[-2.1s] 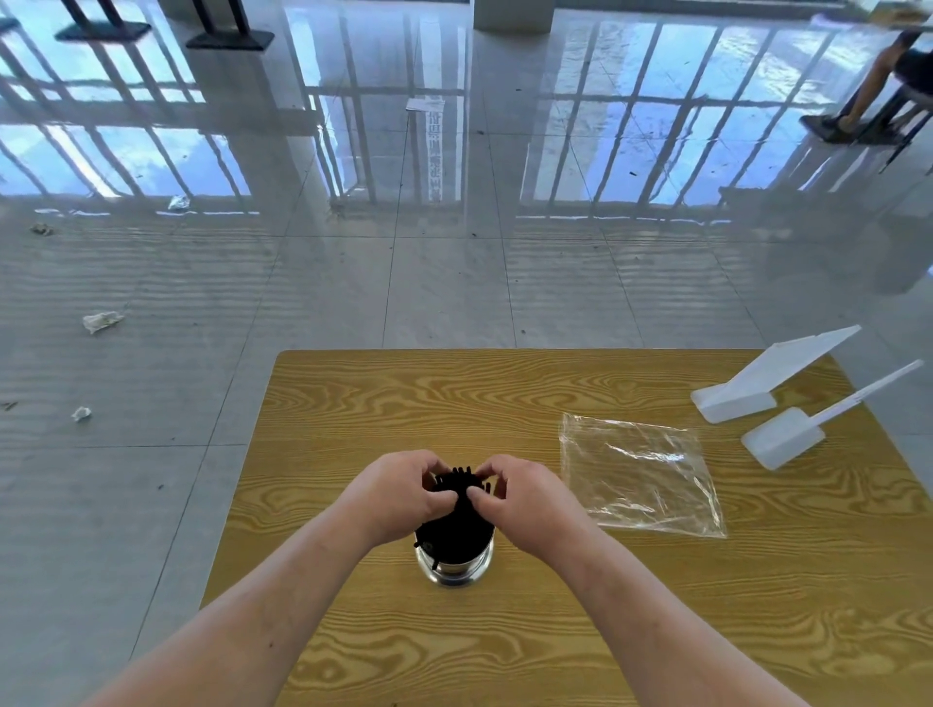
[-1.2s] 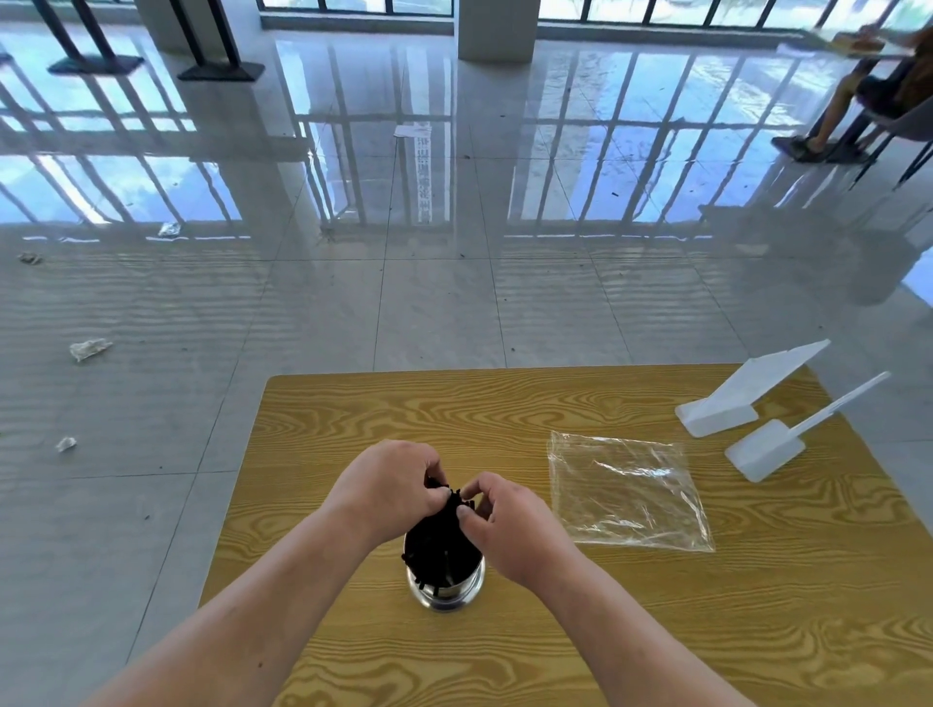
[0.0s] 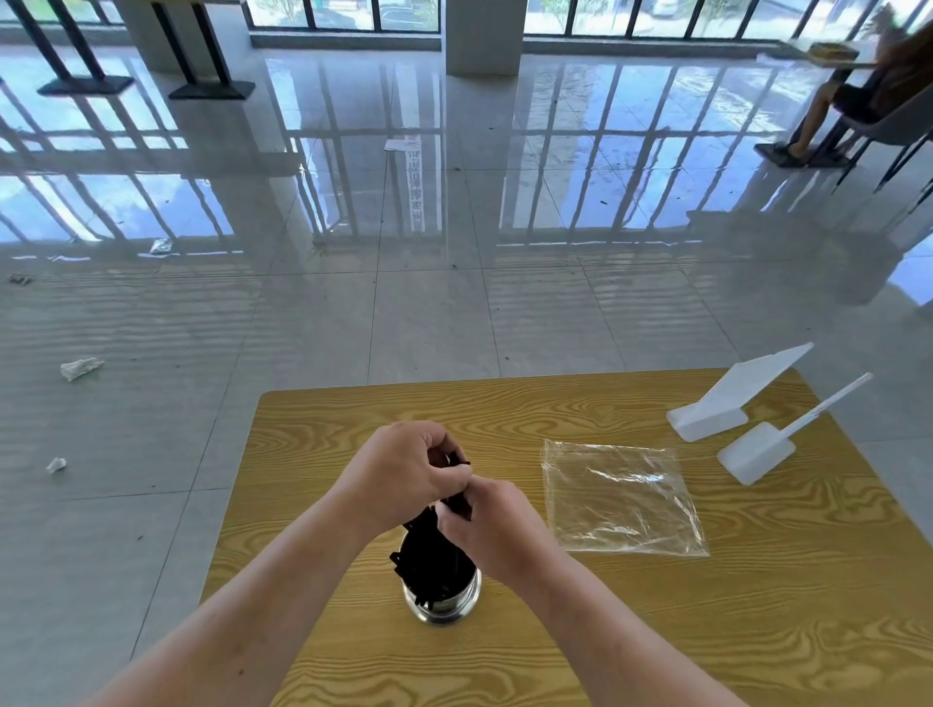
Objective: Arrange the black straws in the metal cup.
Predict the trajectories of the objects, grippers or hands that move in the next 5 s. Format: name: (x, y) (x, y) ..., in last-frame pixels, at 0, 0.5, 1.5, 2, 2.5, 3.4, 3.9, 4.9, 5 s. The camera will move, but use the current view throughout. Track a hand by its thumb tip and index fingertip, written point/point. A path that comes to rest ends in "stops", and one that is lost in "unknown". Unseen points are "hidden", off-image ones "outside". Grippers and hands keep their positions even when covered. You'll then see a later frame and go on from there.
bunch of black straws: (453, 496) (489, 462) (437, 458) (463, 458) (433, 547) (425, 497) (444, 446) (475, 466) (463, 492)
left hand: (470, 472)/(463, 468) (457, 447)/(440, 530) (430, 408)/(434, 444) (476, 427)/(467, 457) (428, 512)/(409, 473) (427, 466)/(414, 471) (432, 389)/(414, 397) (411, 478)/(414, 481) (413, 491)/(413, 484)
right hand: (442, 507)/(452, 520) (477, 454)/(489, 481) (474, 480)/(481, 459) (443, 478)/(447, 504) (439, 523)/(447, 524) (443, 507)/(444, 501) (443, 483)/(460, 517) (463, 436)/(457, 475) (442, 476)/(452, 509)

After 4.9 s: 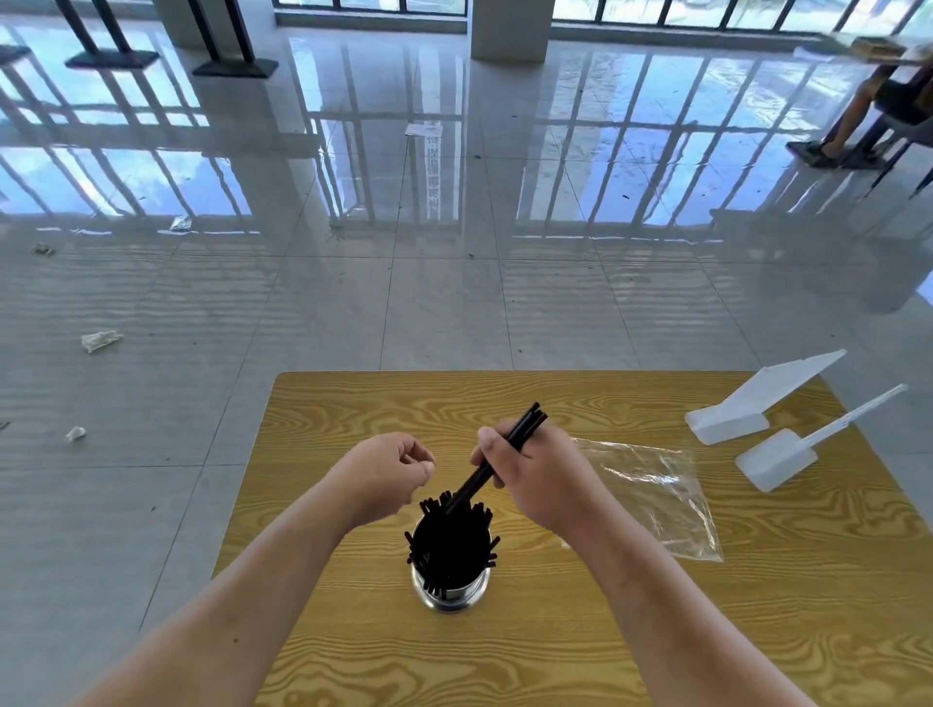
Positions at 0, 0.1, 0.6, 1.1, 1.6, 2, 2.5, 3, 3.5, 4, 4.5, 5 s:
bunch of black straws: (496, 458) (482, 482) (454, 538) (457, 534) (460, 538) (452, 528) (453, 539) (454, 531) (478, 513) (511, 470) (546, 428) (507, 426)
left hand: (428, 465)/(431, 469) (430, 479)/(430, 472) (458, 504)/(455, 489) (474, 568)/(467, 498) (461, 527)/(460, 515) (458, 489)/(460, 486) (467, 510)/(449, 454) (455, 522)/(450, 498) (464, 535)/(457, 492) (477, 546)/(463, 471) (492, 485)/(435, 382) (467, 444)/(474, 447)
right hand: (485, 426)/(477, 466) (462, 465)/(470, 499) (469, 517)/(474, 487) (476, 524)/(490, 496) (471, 542)/(482, 517) (472, 529)/(478, 503) (462, 541)/(483, 497) (466, 509)/(468, 518) (479, 487)/(484, 496) (529, 431)/(530, 438) (590, 397)/(588, 400) (543, 407)/(536, 407)

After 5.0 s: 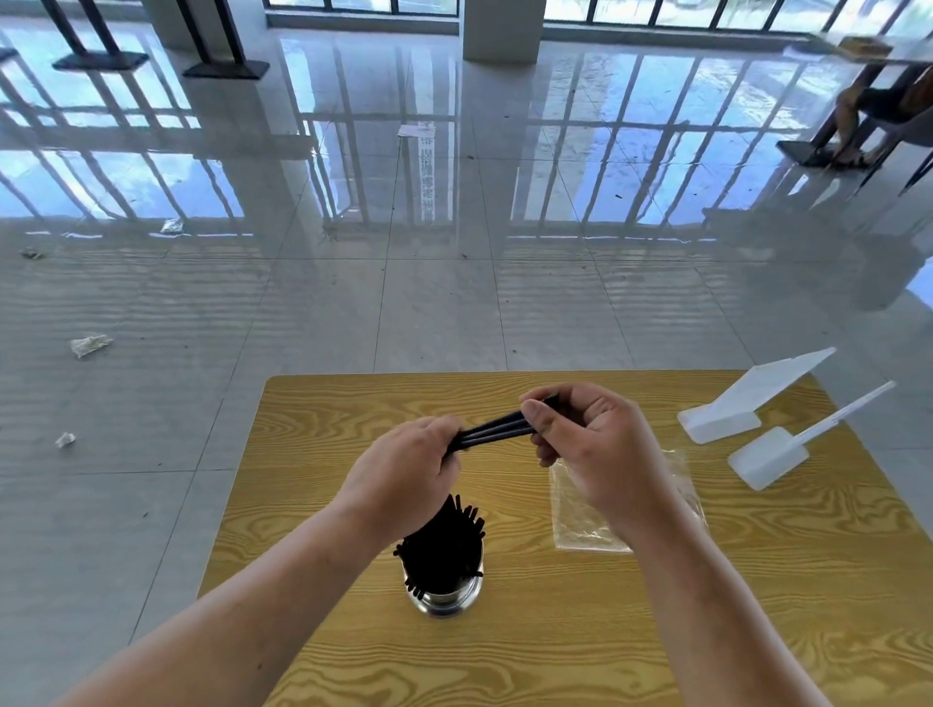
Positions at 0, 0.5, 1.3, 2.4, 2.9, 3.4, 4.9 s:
bunch of black straws: (496, 430) (465, 467) (457, 454) (440, 537) (443, 542) (443, 535) (515, 441)
left hand: (456, 448)/(463, 451) (418, 456)/(426, 470) (492, 428)/(438, 447) (436, 513)/(435, 492) (450, 507)/(440, 495) (447, 490)/(436, 494) (440, 472)/(433, 479)
right hand: (531, 410)/(524, 410) (474, 477)/(477, 473) (434, 485)/(459, 510) (452, 508)/(457, 515) (456, 518)/(456, 503) (465, 510)/(460, 499) (497, 419)/(483, 441)

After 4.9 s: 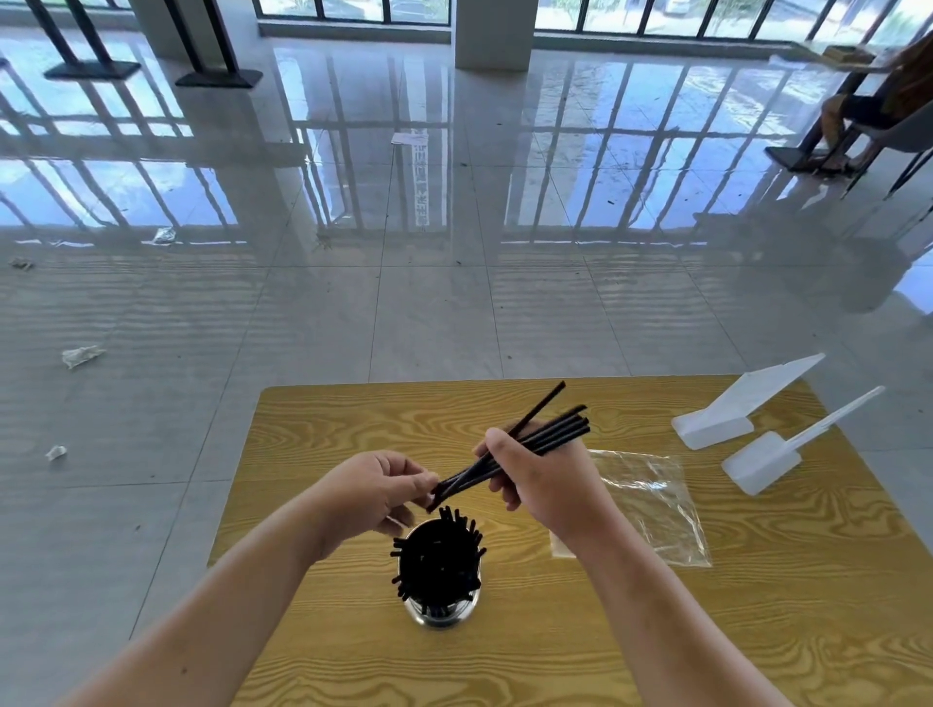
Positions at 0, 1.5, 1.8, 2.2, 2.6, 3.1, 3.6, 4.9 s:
bunch of black straws: (510, 453) (447, 560) (452, 560) (437, 528) (415, 467) (459, 429) (501, 465) (445, 539)
left hand: (436, 485)/(429, 492) (442, 584)/(420, 579) (439, 560)/(426, 564) (451, 502)/(425, 517) (417, 408)/(403, 420) (378, 398)/(381, 412) (434, 482)/(436, 496) (527, 470)/(520, 462)
right hand: (492, 431)/(479, 454) (468, 541)/(462, 558) (471, 530)/(464, 545) (479, 522)/(470, 532) (496, 507)/(481, 519) (415, 506)/(421, 494) (490, 440)/(475, 461) (533, 486)/(530, 462)

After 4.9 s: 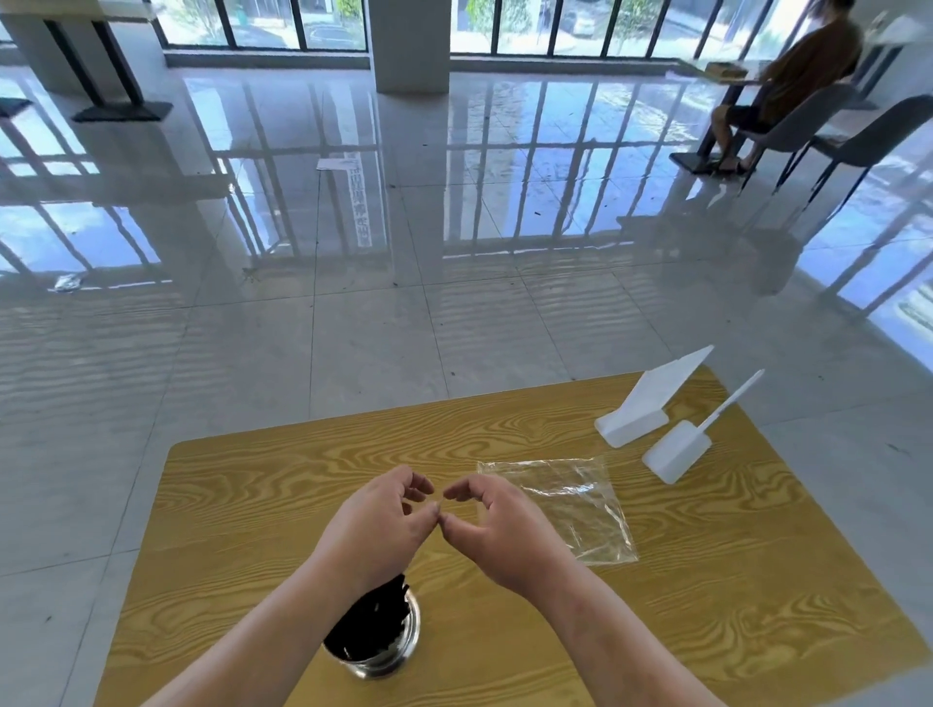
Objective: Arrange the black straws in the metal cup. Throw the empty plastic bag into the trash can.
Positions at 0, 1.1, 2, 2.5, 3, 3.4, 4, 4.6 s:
clear plastic bag: (561, 510) (561, 510) (556, 508) (554, 518) (581, 504) (591, 570) (638, 681) outside
left hand: (438, 499)/(432, 491) (580, 518)/(525, 457) (564, 532)/(516, 489) (546, 509)/(518, 496) (534, 485)/(514, 481) (542, 537)/(523, 530) (561, 630)/(565, 631) outside
right hand: (439, 515)/(441, 489) (568, 525)/(588, 470) (558, 544)/(585, 502) (575, 567)/(574, 528) (600, 529)/(586, 509) (618, 593)/(601, 574) outside outside

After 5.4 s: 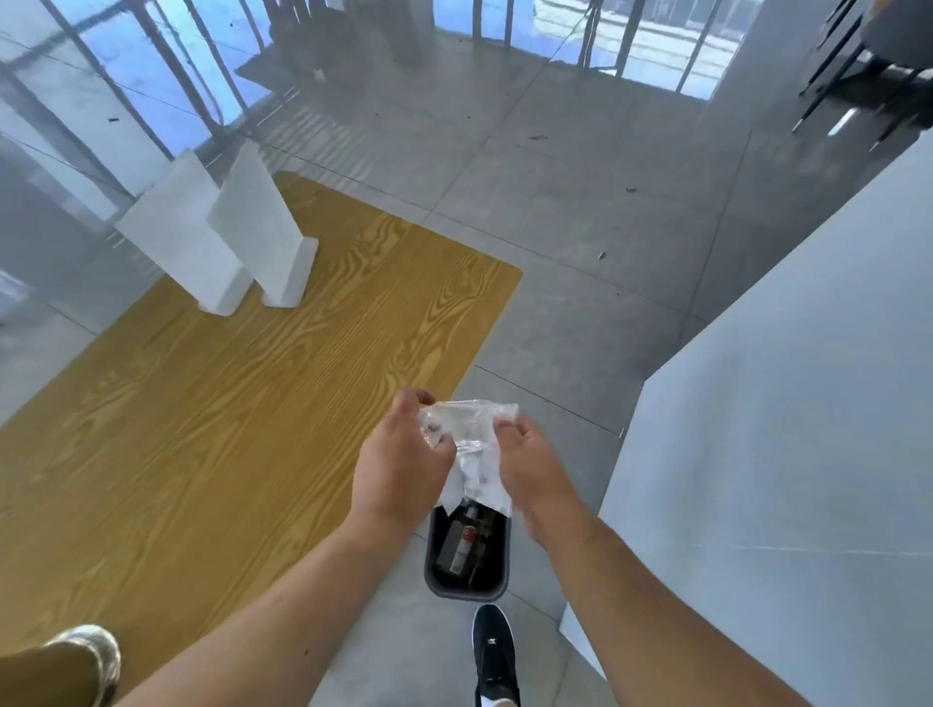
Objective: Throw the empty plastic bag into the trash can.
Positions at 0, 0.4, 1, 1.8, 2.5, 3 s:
clear plastic bag: (471, 452) (480, 468) (473, 506) (462, 515) (466, 507) (463, 507)
left hand: (444, 432)/(429, 400) (465, 490)/(476, 440) (420, 445)/(396, 392) stops
right hand: (499, 415)/(489, 424) (460, 456)/(472, 451) (490, 512)/(489, 491) (476, 524)/(469, 524) (451, 540)/(466, 531) (439, 539)/(453, 509)

